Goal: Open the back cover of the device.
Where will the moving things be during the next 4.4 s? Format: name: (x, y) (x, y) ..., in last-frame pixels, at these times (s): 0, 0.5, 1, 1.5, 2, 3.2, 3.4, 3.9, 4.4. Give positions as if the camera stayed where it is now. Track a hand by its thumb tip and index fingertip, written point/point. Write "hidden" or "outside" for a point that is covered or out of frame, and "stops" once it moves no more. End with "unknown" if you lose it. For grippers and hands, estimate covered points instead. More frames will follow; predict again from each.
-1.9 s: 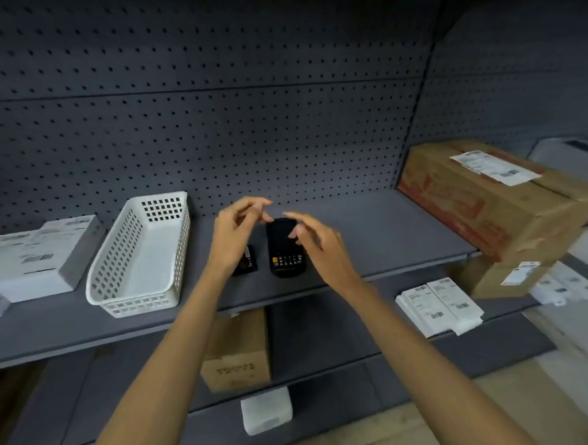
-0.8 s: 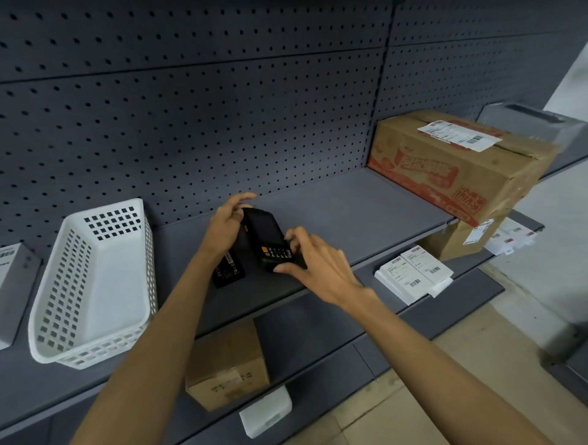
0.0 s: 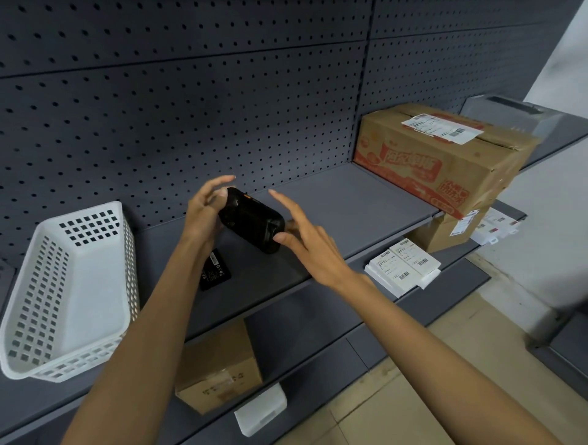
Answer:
black handheld scanner: (251, 220) (256, 234) (269, 240) (268, 246) stops
black back cover: (253, 222) (258, 237) (270, 243) stops
left hand: (226, 191)/(235, 179) (240, 199)/(251, 194) (252, 209)/(271, 199) (251, 215)/(258, 195) (258, 242)/(243, 214) stops
right hand: (276, 233)/(278, 189) (273, 252)/(269, 212) (283, 261)/(290, 211) (284, 228)/(286, 191) (254, 229)/(261, 221) (248, 226)/(250, 216) (252, 223)/(251, 212) (249, 223)/(250, 210) (251, 222)/(253, 207)

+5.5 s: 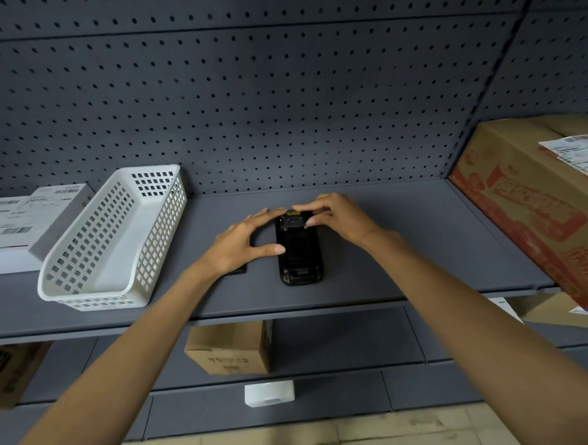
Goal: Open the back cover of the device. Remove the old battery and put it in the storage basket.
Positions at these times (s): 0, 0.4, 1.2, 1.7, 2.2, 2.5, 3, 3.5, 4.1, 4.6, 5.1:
black back cover: (300, 250) (300, 250) (300, 250) (299, 246) (300, 244) (310, 230) (365, 231) (365, 247) (356, 256) stops
left hand: (287, 248)/(286, 207) (287, 249)/(286, 207) (281, 232)/(293, 225) (282, 225)/(294, 227) (290, 226)/(293, 214) (299, 211)/(307, 189) (355, 213)/(361, 187) (358, 235)/(359, 205) (346, 232)/(350, 192) (305, 238)/(285, 227) (299, 267)/(274, 237)
right hand: (308, 222)/(296, 205) (307, 220)/(292, 206) (311, 218)/(298, 226) (309, 217)/(298, 221) (303, 214)/(302, 211) (313, 200)/(312, 187) (368, 202)/(370, 198) (364, 224)/(366, 224) (360, 222)/(361, 217) (303, 238)/(314, 226) (302, 266)/(311, 240)

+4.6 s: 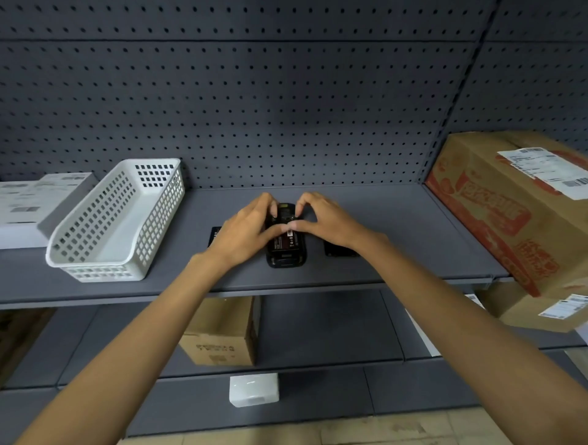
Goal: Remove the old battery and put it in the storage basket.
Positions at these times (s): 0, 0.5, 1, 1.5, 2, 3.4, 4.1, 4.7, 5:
black battery with label: (286, 239) (284, 235) (283, 234) (283, 224) (282, 220) (102, 171) (125, 212) (129, 235) (130, 236)
left hand: (290, 224)/(272, 215) (283, 250)/(263, 224) (282, 243)/(264, 220) (278, 221)/(263, 215) (279, 210)/(273, 221) (104, 179)/(90, 176) (126, 233)/(109, 204) (128, 255)/(123, 214) (127, 254)/(128, 214)
right hand: (288, 226)/(299, 216) (286, 250)/(295, 228) (288, 242)/(295, 225) (286, 221)/(290, 223) (289, 211)/(290, 222) (116, 161)/(117, 166) (147, 194)/(131, 193) (151, 204)/(135, 220) (149, 207)/(141, 220)

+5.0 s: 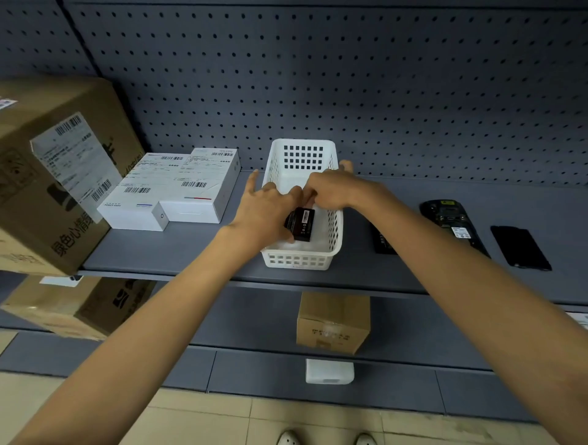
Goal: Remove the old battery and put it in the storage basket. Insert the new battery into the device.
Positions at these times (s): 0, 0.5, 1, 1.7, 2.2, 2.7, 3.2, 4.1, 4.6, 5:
black battery with label: (381, 240) (381, 240) (381, 240) (395, 238) (393, 237) (399, 228) (457, 206) (502, 211) (503, 216) (505, 220)
left hand: (292, 240)/(291, 198) (304, 207)/(309, 169) (378, 180)/(376, 148) (395, 252)/(383, 208) (395, 261)/(384, 214) (393, 248)/(385, 200) (452, 227)/(450, 179) (486, 213)/(491, 175) (485, 226)/(490, 199) (489, 230)/(494, 205)
right hand: (316, 193)/(301, 205) (333, 161)/(307, 174) (408, 147)/(376, 152) (408, 243)/(396, 214) (398, 257)/(390, 213) (407, 247)/(398, 202) (462, 225)/(456, 175) (492, 230)/(501, 196) (489, 225)/(508, 216) (494, 227)/(509, 219)

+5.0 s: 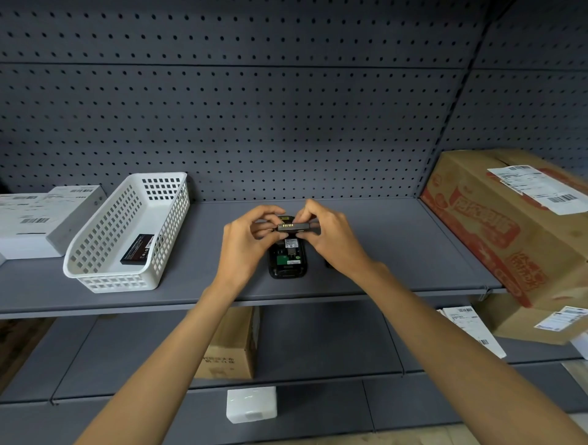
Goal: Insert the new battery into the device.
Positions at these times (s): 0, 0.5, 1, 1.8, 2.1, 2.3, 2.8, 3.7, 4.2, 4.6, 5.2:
black battery with label: (294, 227) (291, 220) (286, 223) (283, 232) (285, 243) stops
left hand: (284, 237)/(283, 215) (283, 221)/(274, 206) (278, 219)/(271, 204) (281, 247)/(279, 224) (283, 255)/(280, 235) (283, 256)/(280, 237) (284, 257)/(281, 236) (284, 258)/(279, 234) (276, 259)/(277, 236) stops
right hand: (299, 234)/(303, 226) (295, 225)/(294, 203) (292, 224)/(292, 203) (286, 244)/(287, 221) (287, 252)/(289, 232) (287, 255)/(290, 234) (290, 257)/(291, 233) stops

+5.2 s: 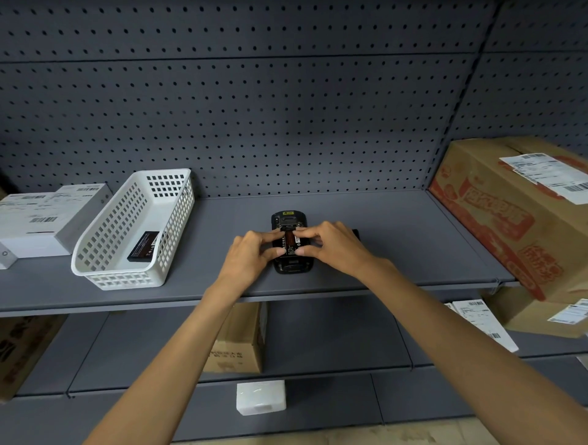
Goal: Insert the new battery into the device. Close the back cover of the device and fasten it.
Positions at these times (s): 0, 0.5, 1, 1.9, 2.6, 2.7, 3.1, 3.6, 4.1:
black back cover: (355, 234) (355, 234) (355, 234) (363, 231) (363, 234) (361, 232) (334, 218) (287, 222) (283, 224)
left hand: (282, 251)/(280, 231) (282, 250)/(282, 229) (302, 241)/(308, 216) (338, 261)/(341, 217) (336, 245)/(341, 206) (334, 238)/(339, 205) (311, 221)/(318, 190) (277, 223)/(280, 197) (279, 226)/(280, 202)
right hand: (297, 254)/(295, 229) (297, 252)/(296, 228) (332, 237)/(332, 213) (348, 256)/(347, 221) (346, 259)/(346, 210) (345, 256)/(344, 208) (326, 226)/(321, 191) (293, 228)/(287, 196) (294, 229)/(293, 206)

